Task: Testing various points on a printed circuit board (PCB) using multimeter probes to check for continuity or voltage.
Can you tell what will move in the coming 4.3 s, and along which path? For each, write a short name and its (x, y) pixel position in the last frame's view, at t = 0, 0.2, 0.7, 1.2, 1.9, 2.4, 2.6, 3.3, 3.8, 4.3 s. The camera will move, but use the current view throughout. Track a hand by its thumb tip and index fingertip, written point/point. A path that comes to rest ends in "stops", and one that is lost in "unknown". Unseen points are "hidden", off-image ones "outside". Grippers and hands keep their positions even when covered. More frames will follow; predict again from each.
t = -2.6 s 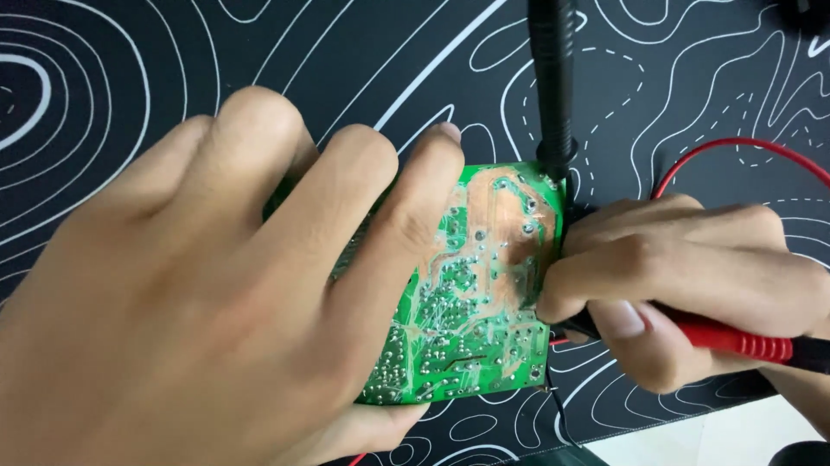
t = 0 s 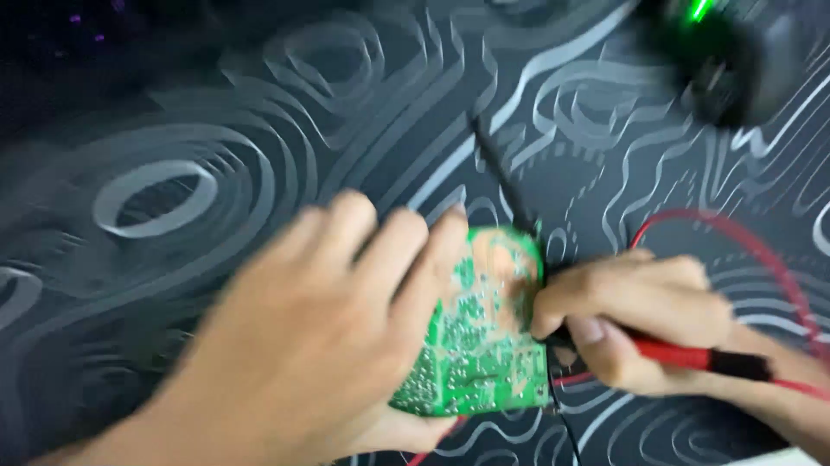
green printed circuit board: (467, 324) (483, 313) (460, 327) (458, 320) (462, 316) stops
red multimeter probe: (664, 352) (681, 339) (649, 345) (657, 338) (657, 340) (653, 334) (653, 332) (647, 322) (634, 328) (627, 330)
left hand: (442, 446)/(454, 201) (468, 422)/(470, 193) (444, 427)/(445, 202) (442, 431)/(440, 202) (470, 415)/(440, 206) (458, 417)/(441, 201) (458, 410)/(439, 201) (455, 415)/(440, 201) (449, 415)/(437, 203) (443, 414)/(437, 206)
right hand: (584, 306)/(537, 327) (586, 314)/(545, 330) (567, 323)/(528, 340) (564, 318)/(526, 329) (572, 302)/(537, 324) (576, 289)/(538, 314) (572, 289)/(536, 313) (574, 276)/(539, 305) (559, 290)/(523, 309) (554, 288)/(519, 309)

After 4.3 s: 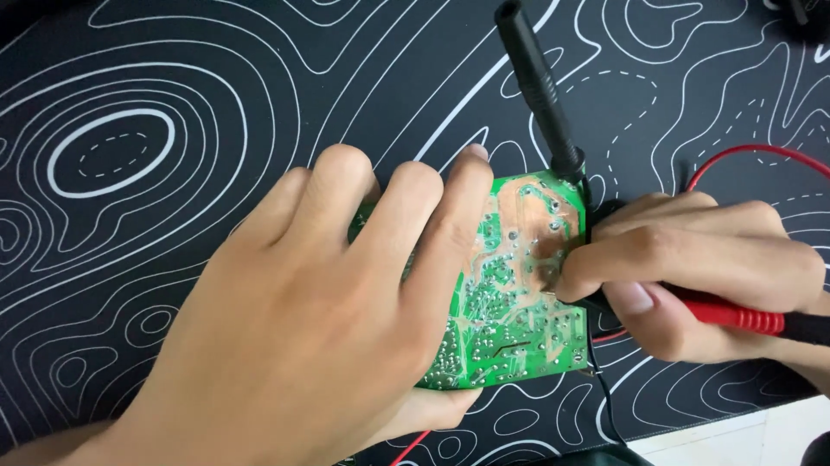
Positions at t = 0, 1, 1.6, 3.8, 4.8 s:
red multimeter probe: (716, 313) (696, 305) (693, 306) hidden (651, 360)
left hand: (467, 391)/(466, 153) (506, 368)/(507, 118) (507, 366)/(502, 123) (512, 349)/(468, 156) (518, 347)/(475, 157)

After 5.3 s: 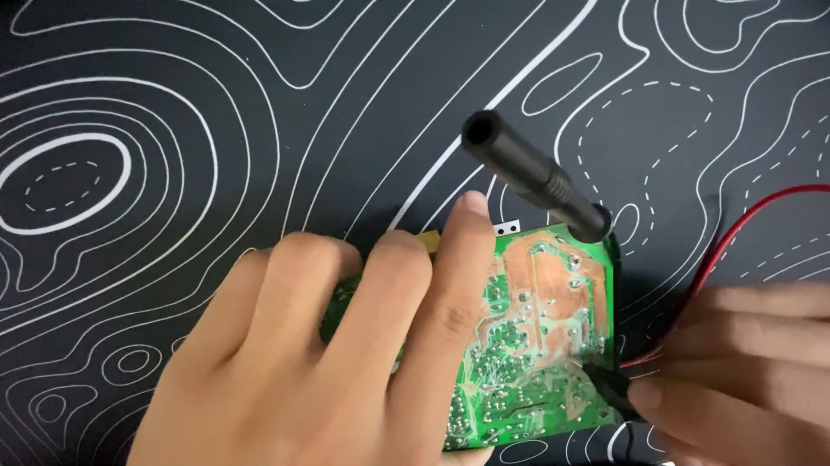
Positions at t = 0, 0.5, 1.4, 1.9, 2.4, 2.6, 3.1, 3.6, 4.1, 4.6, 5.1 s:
green printed circuit board: (501, 339) (499, 342) (503, 340) (506, 338) (505, 337) (511, 337) (517, 337) (515, 336) (501, 388) outside (352, 460)
red multimeter probe: (694, 425) (687, 431) (694, 437) (706, 443) (741, 427) (812, 287) (763, 266) (791, 237) outside outside (764, 394)
left hand: (536, 384)/(495, 183) (539, 384)/(499, 182) (543, 384)/(507, 182) (542, 385)/(505, 184) (546, 387)/(510, 184) (541, 387)/(498, 183) (542, 389)/(487, 191) (502, 413)/(440, 215) outside/(457, 258) outside/(465, 367) outside/(253, 326)
right hand: (654, 431)/(638, 384) (635, 432)/(629, 389) (648, 400)/(627, 381) (647, 408)/(622, 382) (689, 411)/(648, 373) (689, 309)/(672, 279) (799, 252)/(743, 239) (776, 242)/(745, 200) outside/(767, 275) unknown

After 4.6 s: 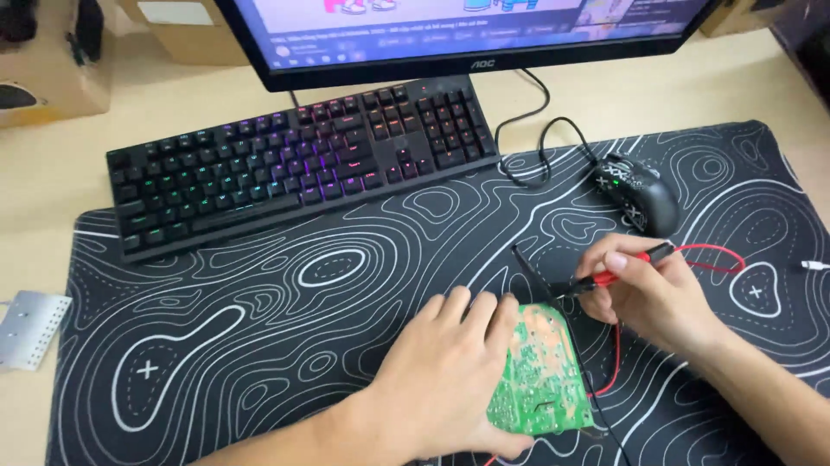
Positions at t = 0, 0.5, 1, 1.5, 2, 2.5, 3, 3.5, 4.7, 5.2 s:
green printed circuit board: (529, 370) (467, 357) (464, 359) (462, 365) (475, 360) (489, 367) (486, 370) (487, 368) (459, 349) (459, 349)
red multimeter probe: (615, 272) (566, 280) (566, 284) (556, 288) (570, 300) (616, 314) (585, 316) (571, 326) (505, 420) hidden
left hand: (531, 450)/(505, 298) (459, 436)/(446, 286) (449, 437)/(434, 299) (451, 440)/(438, 286) (435, 330)/(444, 286) (450, 344)/(466, 296) (493, 449)/(466, 299) (529, 462)/(489, 308) (502, 416)/(501, 408) unknown
right hand: (605, 258)/(582, 280) (538, 257)/(535, 299) (544, 277)/(533, 302) (535, 294)/(522, 308) (549, 314)/(540, 317) (590, 325)/(578, 330) (553, 329)/(547, 328) (545, 361)/(533, 340) outside outside

